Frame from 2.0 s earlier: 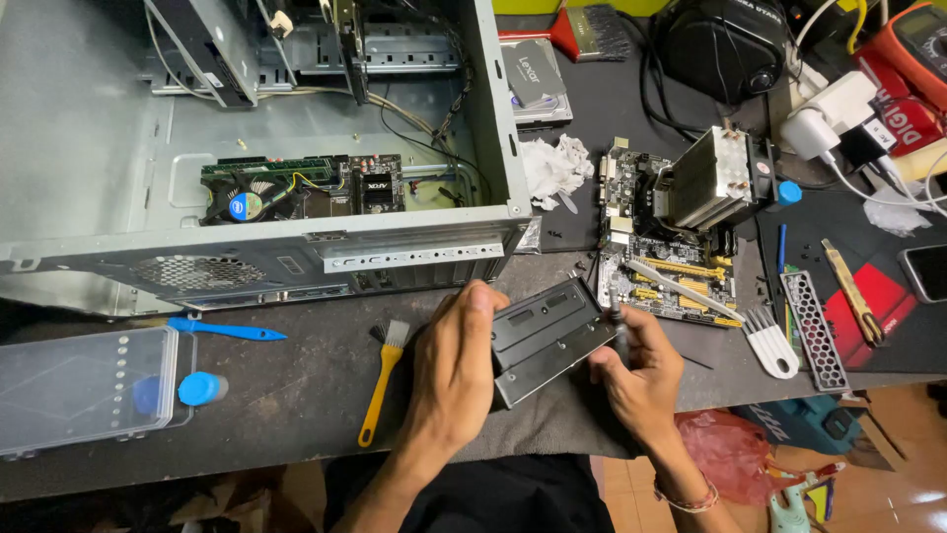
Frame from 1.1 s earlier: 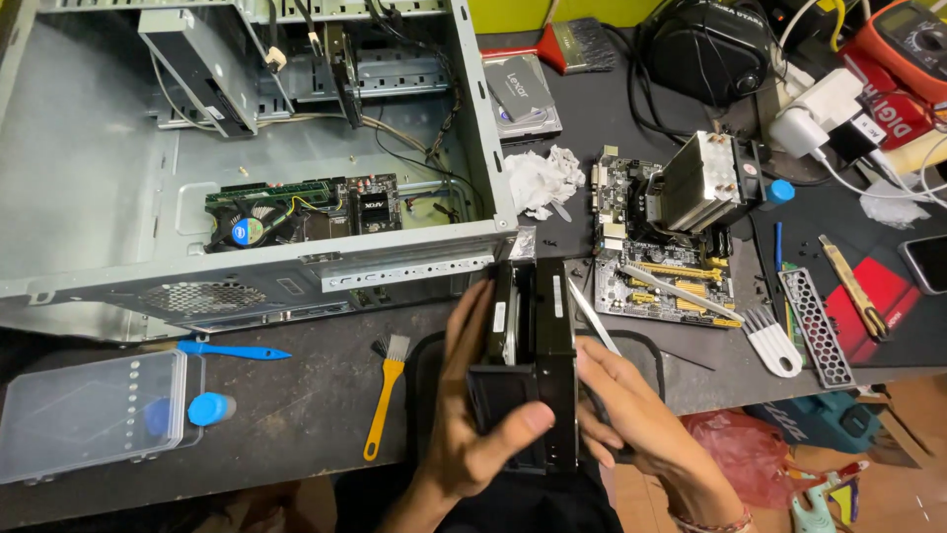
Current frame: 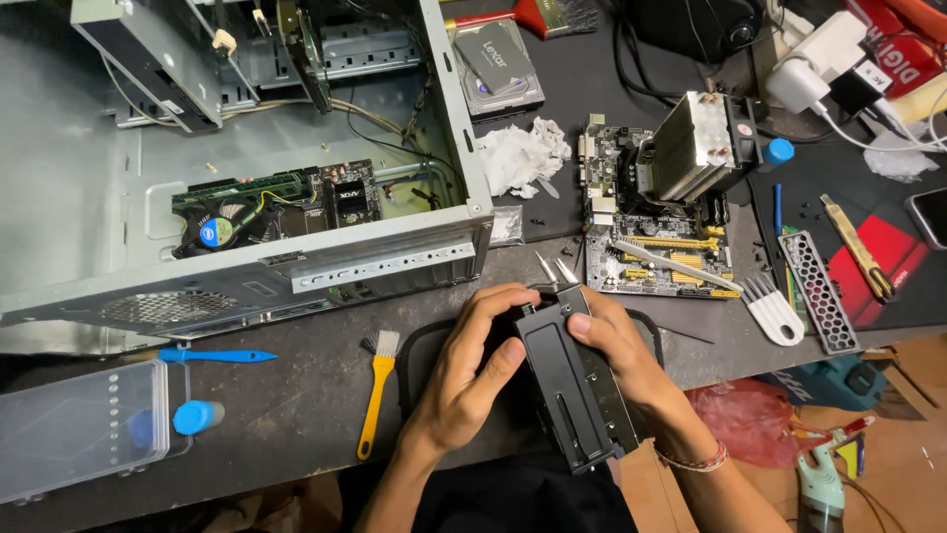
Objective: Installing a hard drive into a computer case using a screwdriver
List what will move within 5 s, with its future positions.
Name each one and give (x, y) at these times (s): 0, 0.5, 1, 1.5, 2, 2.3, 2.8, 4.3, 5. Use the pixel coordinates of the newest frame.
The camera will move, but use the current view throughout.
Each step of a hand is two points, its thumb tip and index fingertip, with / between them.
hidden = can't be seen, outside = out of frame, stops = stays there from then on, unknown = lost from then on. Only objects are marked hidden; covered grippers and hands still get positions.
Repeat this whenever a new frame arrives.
hard drive in black metal bracket: (571, 379) (575, 379) (553, 365) (541, 353) (513, 317) (514, 302) (511, 296) (501, 258) (500, 255)
gray precision screwdriver: (549, 274) (517, 279) (517, 287) (629, 331) (621, 280) (594, 208) (548, 213) (535, 221) (549, 205)
left hand: (514, 344)/(535, 299) (511, 358)/(523, 317) (471, 366)/(472, 346) (471, 354)/(470, 334) (446, 332)/(443, 319) (449, 312)/(425, 290) (436, 305)/(424, 289) (452, 292)/(436, 284) (476, 288)/(460, 275)
right hand: (573, 316)/(545, 318) (557, 316)/(560, 339) (495, 321)/(514, 321) (631, 426)/(591, 315) (612, 318)/(574, 273) (587, 228)/(583, 227) (544, 218)/(562, 233) (530, 226)/(536, 216) (547, 219)/(540, 204)

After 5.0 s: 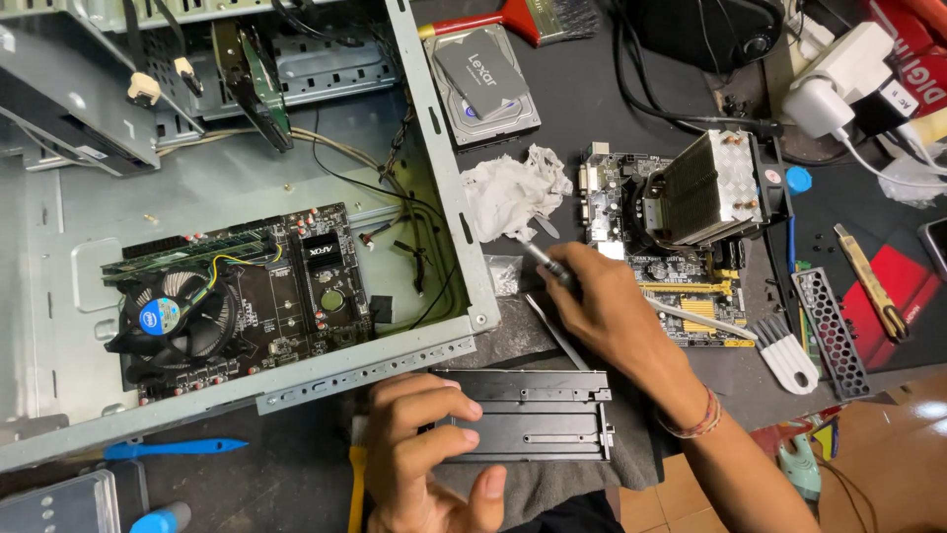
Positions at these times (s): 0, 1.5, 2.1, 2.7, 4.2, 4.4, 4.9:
hard drive in black metal bracket: (518, 415) (530, 405) (540, 411) (533, 415) (522, 414) stops
gray precision screwdriver: (553, 268) (631, 429) (634, 432) (674, 348) (595, 422) (583, 420) (582, 418)
left hand: (492, 473)/(467, 440) (527, 434)/(526, 419) (544, 435)/(539, 418) (542, 426)/(531, 410) (552, 467)/(520, 376) (552, 464)/(518, 393) (548, 465)/(516, 392)
right hand: (552, 284)/(544, 266) (637, 455)/(577, 404) (673, 459)/(588, 405) (695, 360)/(742, 289) (595, 468)/(647, 400) (584, 456)/(627, 397) (588, 447)/(627, 389)

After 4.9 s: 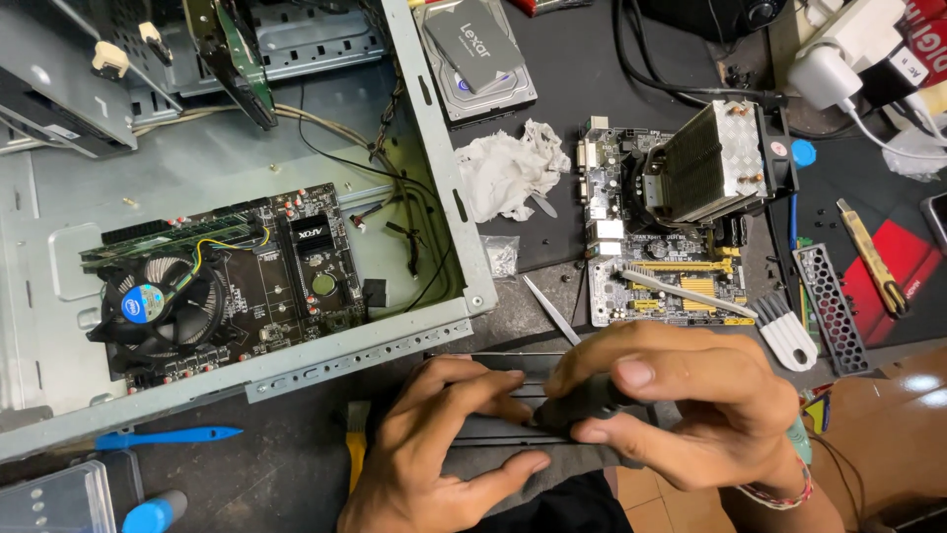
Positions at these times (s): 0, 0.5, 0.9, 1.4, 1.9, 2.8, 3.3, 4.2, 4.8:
hard drive in black metal bracket: (518, 400) (520, 400) (519, 399) (516, 400) (511, 405) (521, 389) (544, 395) (546, 398) (560, 409)
gray precision screwdriver: (580, 404) (586, 408) (581, 409) (582, 408) (576, 399) (545, 419) (528, 430) (573, 445) (594, 481)
left hand: (545, 451)/(511, 376) (543, 452)/(506, 369) (544, 452)/(508, 366) (540, 453)/(507, 366) (532, 445)/(510, 367) (605, 460)/(594, 441) (596, 461)/(573, 430) (600, 492)/(574, 443) (631, 504)/(617, 491)
right hand: (587, 434)/(628, 374) (579, 451)/(638, 390) (589, 433)/(621, 395) (640, 425)/(609, 397) (617, 406)/(617, 371) outside/(577, 484) (620, 450)/(579, 342) (588, 449)/(578, 366) (599, 457)/(586, 371)

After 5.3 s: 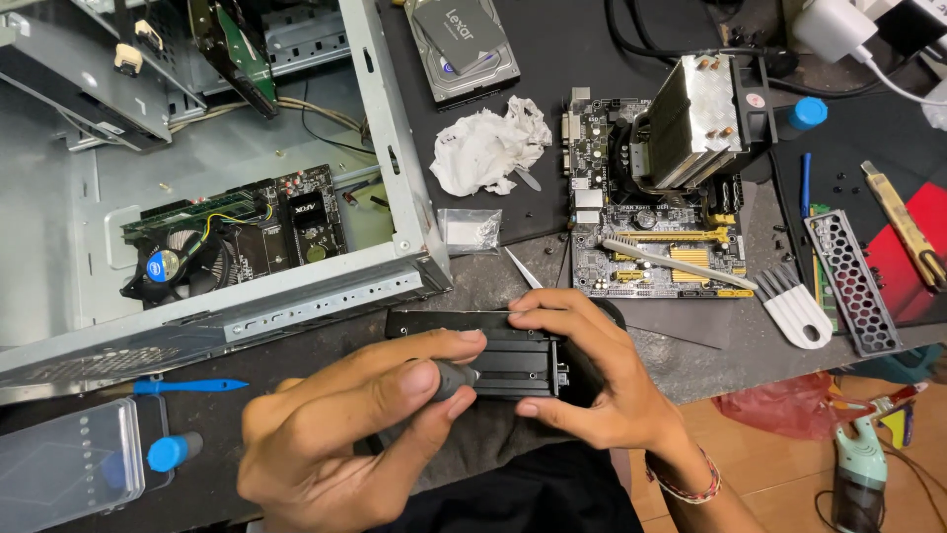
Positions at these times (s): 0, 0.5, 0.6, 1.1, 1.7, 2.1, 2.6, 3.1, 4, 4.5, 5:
hard drive in black metal bracket: (485, 355) (482, 357) (481, 356) (482, 358) (480, 355) (482, 357) (485, 357) (437, 336) (467, 356) (462, 350) (459, 349)
gray precision screwdriver: (441, 381) (439, 378) (437, 371) (431, 378) (437, 372) (434, 369) (428, 375) (535, 298) (490, 148) (502, 170) (502, 170)
left hand: (472, 390)/(421, 370) (498, 426)/(421, 364) (482, 379)/(410, 364) (426, 400)/(390, 364) (464, 384)/(405, 364) (440, 390)/(403, 359) (426, 396)/(395, 364) (526, 386)/(561, 384) (460, 394)/(453, 381) (383, 379)/(353, 353) (382, 378)/(370, 359)
right hand: (519, 404)/(515, 320) (519, 405)/(512, 322) (516, 404)/(512, 320) (516, 404)/(513, 319) (516, 404)/(513, 319) (516, 404)/(513, 319) (517, 405)/(513, 319) (563, 301)/(534, 255) (523, 186)/(540, 193) (500, 222)/(483, 235) (481, 293)/(453, 307)

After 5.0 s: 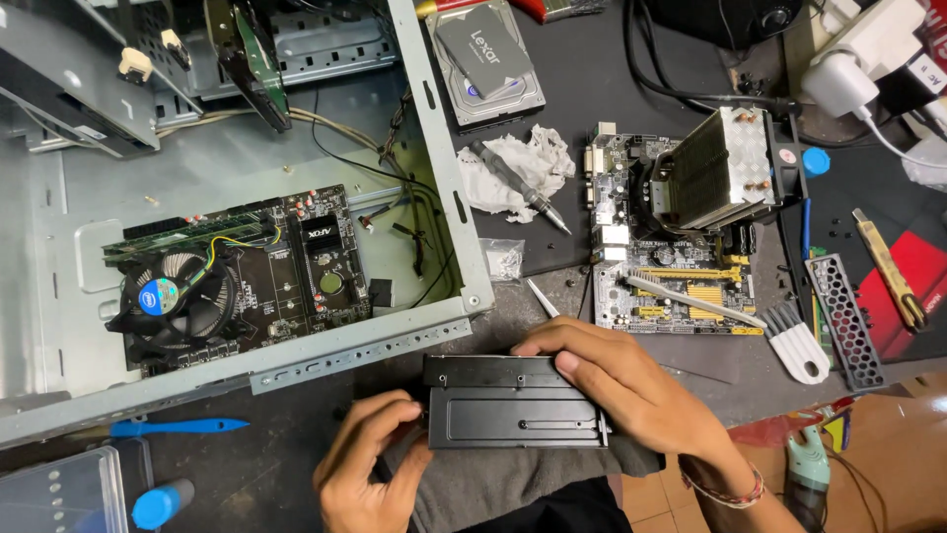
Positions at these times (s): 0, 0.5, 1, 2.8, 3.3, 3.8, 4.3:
hard drive in black metal bracket: (515, 401) (516, 400) (520, 408) (487, 428) (493, 437) (491, 437) (483, 468)
left hand: (429, 430)/(416, 410) (438, 437)/(415, 395) (452, 471)/(427, 407) unknown
right hand: (560, 353)/(515, 359) (577, 355)/(534, 333) (622, 400)/(580, 353) (565, 470)/(559, 398) (572, 477)/(565, 403) (576, 471)/(569, 394) (542, 508)/(573, 401)

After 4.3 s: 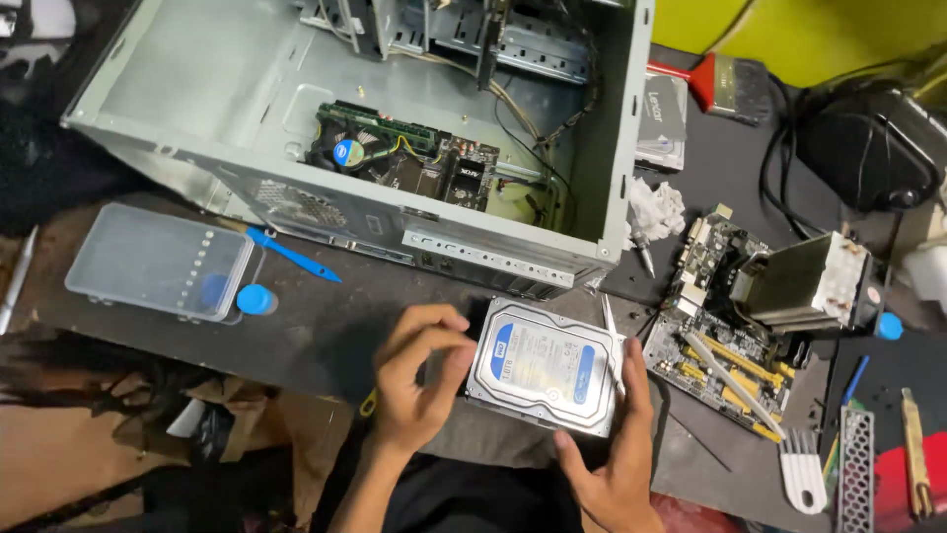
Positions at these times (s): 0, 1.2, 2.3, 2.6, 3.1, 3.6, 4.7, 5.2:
hard drive in black metal bracket: (543, 369) (538, 376) (534, 376) (534, 377) (610, 416) (758, 473) (777, 117) (766, 107)
left hand: (467, 348)/(469, 349) (453, 330)/(496, 296) (475, 335)/(469, 317) (472, 335)/(467, 312) (574, 399)/(557, 376) outside/(765, 478) (745, 177)/(737, 129) (736, 176)/(730, 129)
right hand: (565, 429)/(631, 359) (550, 425)/(623, 368) (548, 427)/(619, 367) (539, 423)/(619, 347) (589, 459)/(697, 387) (757, 477)/(723, 413) (827, 84)/(807, 112) (802, 92)/(791, 136)

